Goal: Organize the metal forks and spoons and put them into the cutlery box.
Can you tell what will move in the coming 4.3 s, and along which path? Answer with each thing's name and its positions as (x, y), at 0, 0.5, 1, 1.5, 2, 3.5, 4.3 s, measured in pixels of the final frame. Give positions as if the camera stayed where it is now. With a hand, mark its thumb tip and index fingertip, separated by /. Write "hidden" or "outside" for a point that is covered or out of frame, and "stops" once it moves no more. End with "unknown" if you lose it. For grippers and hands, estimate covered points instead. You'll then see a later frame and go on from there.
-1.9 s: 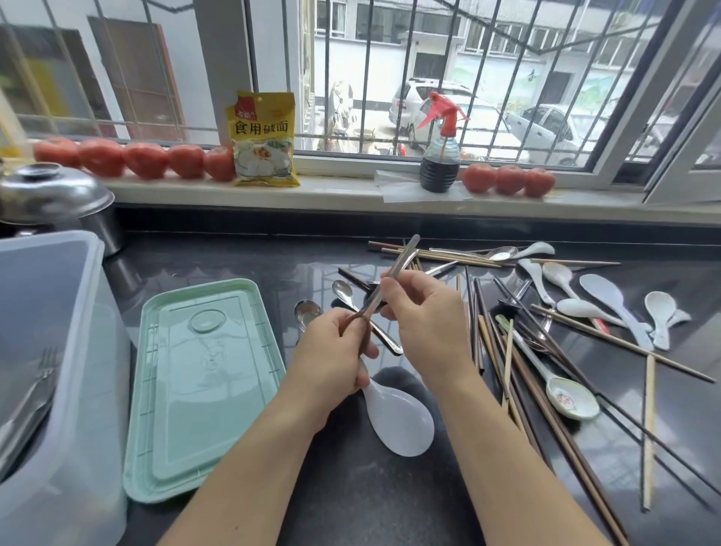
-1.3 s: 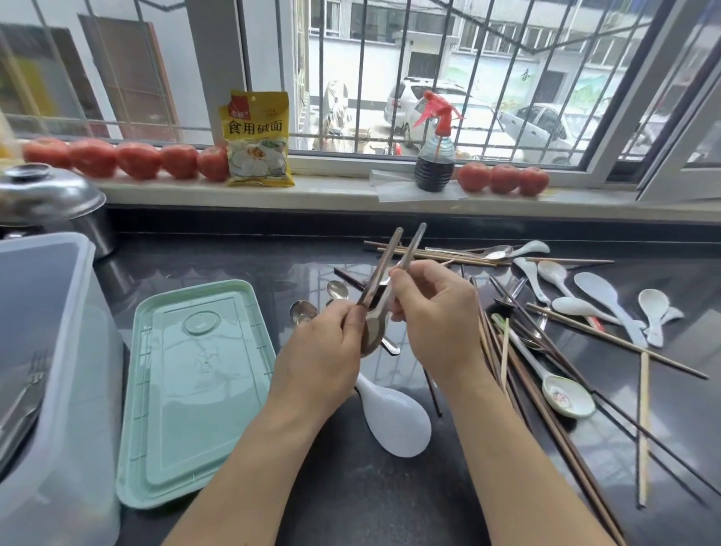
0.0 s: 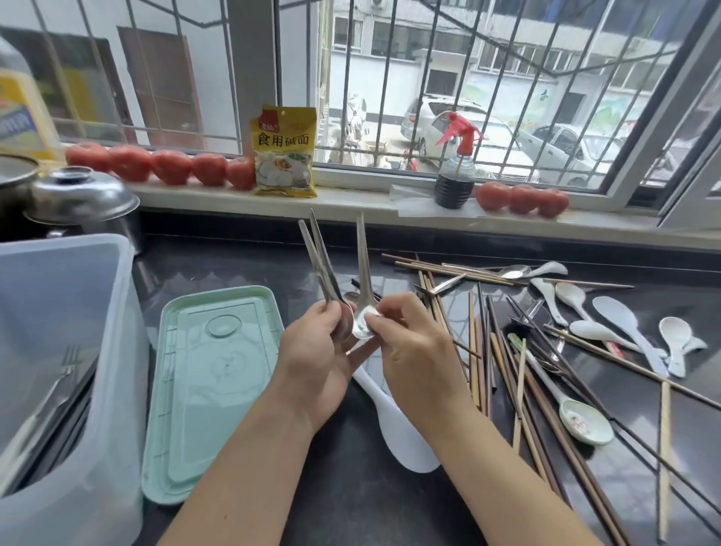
bunch of metal spoons: (328, 281) (348, 287) (333, 287) (337, 289) (340, 297) (243, 282) (340, 291)
metal spoon: (365, 281) (351, 287) hidden hidden hidden hidden hidden
metal spoon: (446, 285) (446, 285) (418, 276) (390, 268) (382, 277) hidden hidden
large metal spoon: hidden hidden hidden hidden hidden (318, 322) (400, 306)
left hand: (340, 304)/(351, 320) (351, 308)/(374, 293) (330, 322)/(351, 305) (343, 317)/(364, 303) (344, 326)/(361, 310) (278, 321)/(272, 291) (342, 314)/(361, 300)
right hand: (385, 329)/(372, 321) (393, 332)/(373, 316) (421, 287)/(431, 276) (399, 322)/(395, 311) (389, 340)/(378, 331) (304, 332)/(327, 318) (381, 328)/(367, 342)

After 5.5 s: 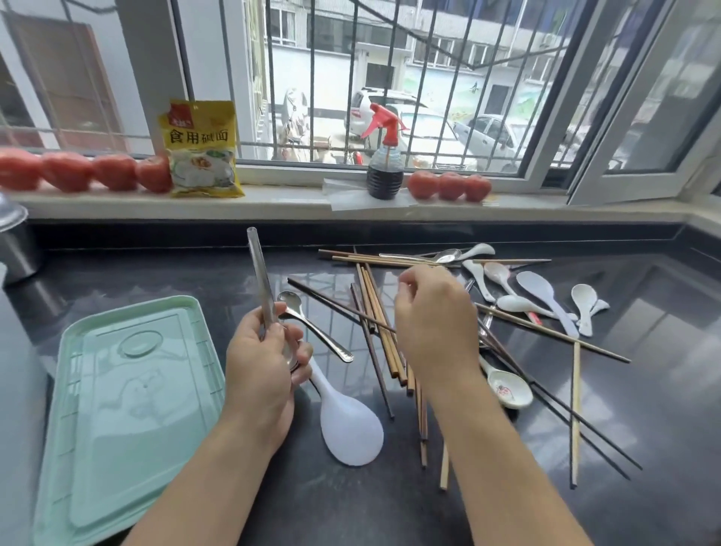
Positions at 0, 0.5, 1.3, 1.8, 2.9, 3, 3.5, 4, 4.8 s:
bunch of metal spoons: (267, 298) (281, 303) (289, 302) (255, 295) (296, 318) (291, 318) (278, 304) (272, 301) (264, 294)
metal spoon: hidden (419, 265) (294, 289) (314, 290) hidden hidden hidden hidden hidden
metal spoon: hidden hidden (480, 323) (480, 323) (415, 290) (356, 275) (276, 300) hidden hidden
metal spoon: (431, 258) (431, 258) (431, 258) (431, 258) (431, 258) (431, 258) (431, 258) (431, 258) (412, 248)
left hand: (275, 323)/(291, 306) (290, 322)/(310, 305) (298, 327)/(315, 314) (255, 311)/(282, 297) (297, 321)/(311, 302) (292, 322)/(308, 301) (264, 308)/(295, 298) (270, 314)/(290, 321) (260, 310)/(282, 309)
right hand: (406, 278)/(401, 277) (435, 266)/(427, 263) (319, 350)/(307, 342) (330, 351)/(321, 347) (422, 302)/(420, 301) (372, 316)/(366, 298) (285, 372)/(277, 343) (289, 375)/(282, 370) (445, 266)/(444, 261)

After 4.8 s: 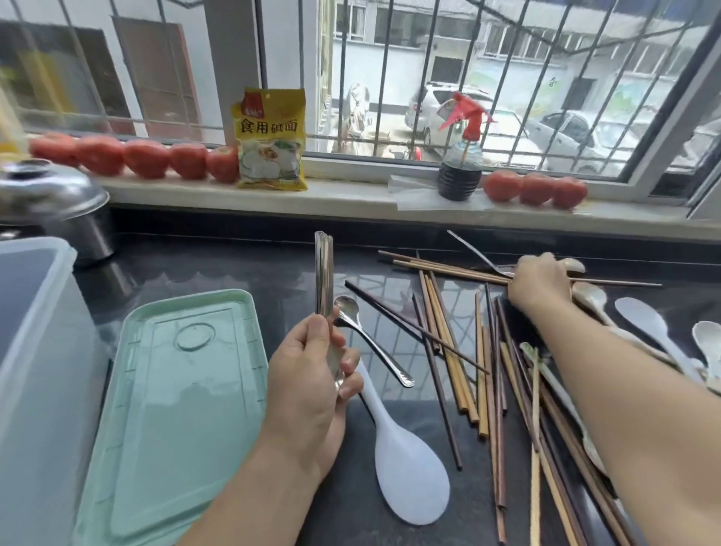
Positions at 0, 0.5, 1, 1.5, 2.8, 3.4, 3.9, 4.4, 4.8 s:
bunch of metal spoons: (324, 302) (329, 304) (322, 304) (322, 320) (303, 308) (413, 379) (428, 341) hidden outside
metal spoon: (487, 259) (486, 252) (414, 283) (337, 326) hidden hidden hidden hidden hidden
small round-bowled metal spoon: (374, 343) (374, 343) (374, 343) hidden (419, 330) (428, 353) hidden hidden hidden
left hand: (319, 319)/(343, 320) (320, 321)/(347, 321) (318, 313)/(355, 312) (317, 329)/(350, 326) (304, 317)/(313, 303) (410, 358)/(430, 351) (424, 368)/(443, 339) outside outside
right hand: (525, 283)/(523, 277) (525, 264)/(520, 259) (428, 314)/(426, 327) (359, 365)/(362, 374) (459, 305)/(452, 318) (464, 302)/(456, 317) (418, 317)/(386, 323) unknown

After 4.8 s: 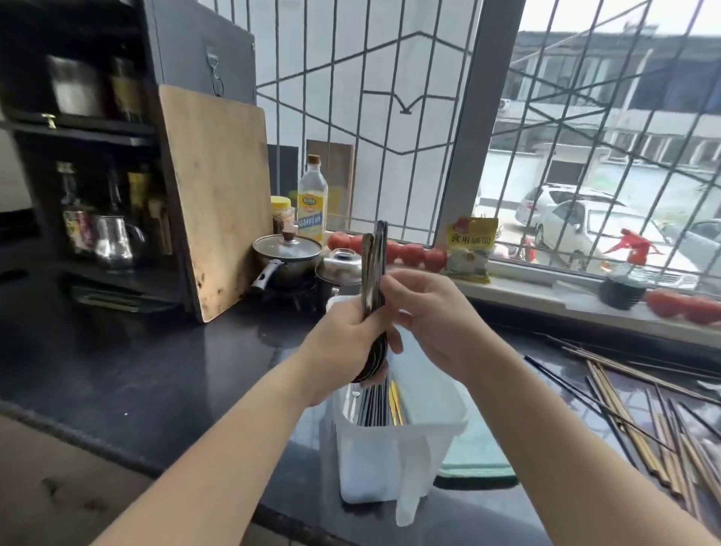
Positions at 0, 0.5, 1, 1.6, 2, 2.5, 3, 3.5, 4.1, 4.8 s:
bunch of metal spoons: (373, 298) (368, 301) (347, 294) (342, 294) (362, 297) (368, 300) (348, 295) (347, 293) (352, 299) (388, 312)
metal spoon: hidden (384, 290) (410, 327) (401, 404) hidden hidden hidden hidden hidden hidden
metal spoon: hidden hidden hidden hidden hidden (391, 289) (409, 316) (394, 403) hidden hidden
left hand: (394, 301)/(394, 323) (387, 300)/(398, 313) (361, 294)/(362, 315) (356, 291)/(359, 304) (377, 297)/(378, 311) (384, 296)/(387, 314) (361, 295)/(362, 317) (362, 291)/(362, 317) (370, 297)/(367, 317) (407, 332)/(403, 347)
right hand: (380, 280)/(365, 296) (383, 272)/(368, 293) (406, 295)/(410, 295) (398, 379)/(398, 382) (390, 270)/(375, 283) (382, 279)/(383, 284) (408, 264)/(412, 270) (381, 370)/(377, 366) (398, 280)/(391, 281) (377, 276)/(384, 299)

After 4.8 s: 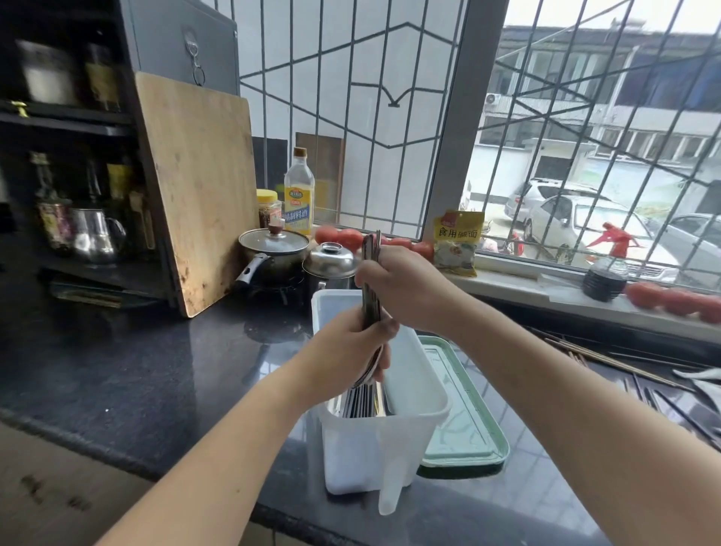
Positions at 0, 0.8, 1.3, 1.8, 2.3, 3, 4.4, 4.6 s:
bunch of metal spoons: (371, 304) (356, 287) (315, 278) (329, 279) (329, 277) (350, 287) (344, 286) (353, 289)
metal spoon: hidden (376, 281) (410, 282) (385, 393) hidden hidden hidden hidden
left hand: (391, 324)/(387, 339) (380, 305)/(378, 307) (340, 283)/(346, 302) (354, 286)/(353, 309) (356, 288)/(356, 313) (371, 300)/(377, 309) (361, 298)/(355, 325) (373, 304)/(369, 321)
right hand: (360, 269)/(367, 292) (371, 249)/(370, 264) (423, 232)/(416, 245) (379, 349)/(376, 350) (370, 344)/(366, 342) (371, 277)/(366, 294) (389, 289)/(382, 296) (373, 252)/(360, 271)

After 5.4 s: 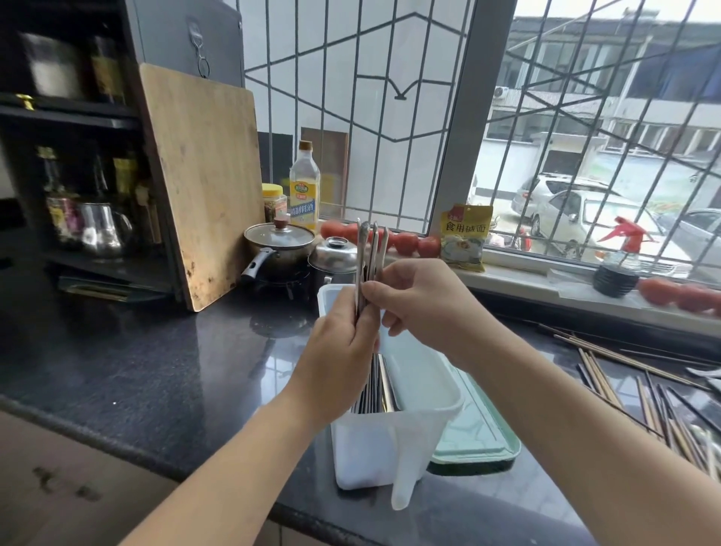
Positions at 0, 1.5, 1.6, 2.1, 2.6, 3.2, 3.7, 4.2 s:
bunch of metal spoons: (363, 287) (354, 291) (356, 291) (357, 292) (353, 289) (367, 297) (377, 297) (345, 296)
metal spoon: hidden hidden (365, 280) (375, 283) (399, 297) (377, 295) (396, 294) (389, 373)
left hand: (375, 294)/(382, 319) (373, 296)/(378, 311) (377, 295)/(379, 312) (389, 300)/(384, 307) (375, 295)/(376, 312) (391, 317)/(391, 303) (395, 327)/(392, 324) (362, 311)/(370, 306)
right hand: (362, 284)/(366, 297) (361, 259)/(362, 282) (357, 273)/(368, 291) (368, 275)/(375, 290) (405, 265)/(401, 277) (367, 255)/(376, 287) (393, 187)/(390, 224) (377, 317)/(376, 320)

